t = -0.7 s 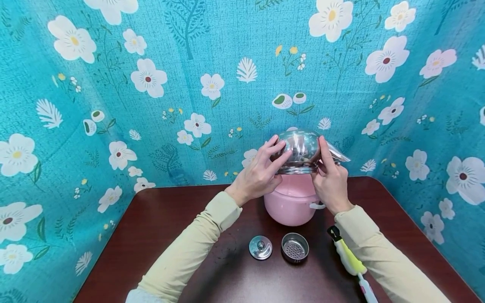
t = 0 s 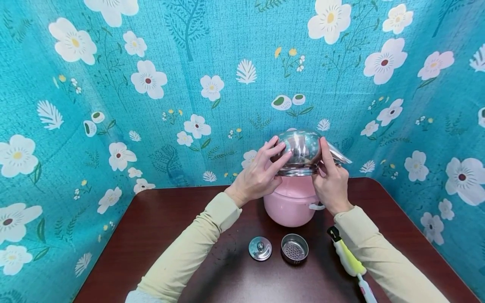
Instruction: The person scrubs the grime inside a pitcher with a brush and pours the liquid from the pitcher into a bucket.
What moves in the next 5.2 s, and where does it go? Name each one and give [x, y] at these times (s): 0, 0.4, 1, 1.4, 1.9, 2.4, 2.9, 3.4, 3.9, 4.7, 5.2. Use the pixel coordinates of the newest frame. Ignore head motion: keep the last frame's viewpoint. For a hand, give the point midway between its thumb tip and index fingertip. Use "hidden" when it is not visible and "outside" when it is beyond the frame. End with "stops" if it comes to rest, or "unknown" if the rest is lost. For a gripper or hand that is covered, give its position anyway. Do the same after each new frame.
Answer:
stainless steel teapot-style pitcher: [299, 152] [299, 152] [298, 154] [294, 156] [293, 158] [292, 160] [291, 162] [289, 164] [283, 168] [274, 176] [262, 185]
left hand: [290, 163] [290, 164] [289, 169] [287, 168] [285, 166] [283, 163] [280, 159] [277, 155] [269, 151] [258, 156] [247, 166]
right hand: [323, 154] [324, 154] [325, 156] [320, 159] [317, 162] [316, 162] [314, 161] [314, 156] [310, 160] [295, 164] [283, 173]

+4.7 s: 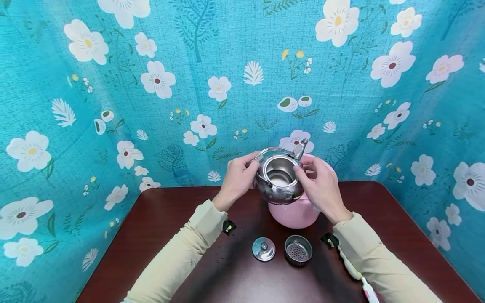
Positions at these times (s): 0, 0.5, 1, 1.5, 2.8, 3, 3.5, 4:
stainless steel teapot-style pitcher: [280, 177] [267, 185] [256, 193] [245, 200] [229, 221] [228, 224] [226, 232] [225, 235]
left hand: [264, 156] [253, 166] [242, 173] [229, 179] [215, 203] [214, 207] [213, 216] [211, 219]
right hand: [301, 165] [289, 174] [276, 181] [264, 189] [245, 208] [244, 212] [241, 219] [240, 222]

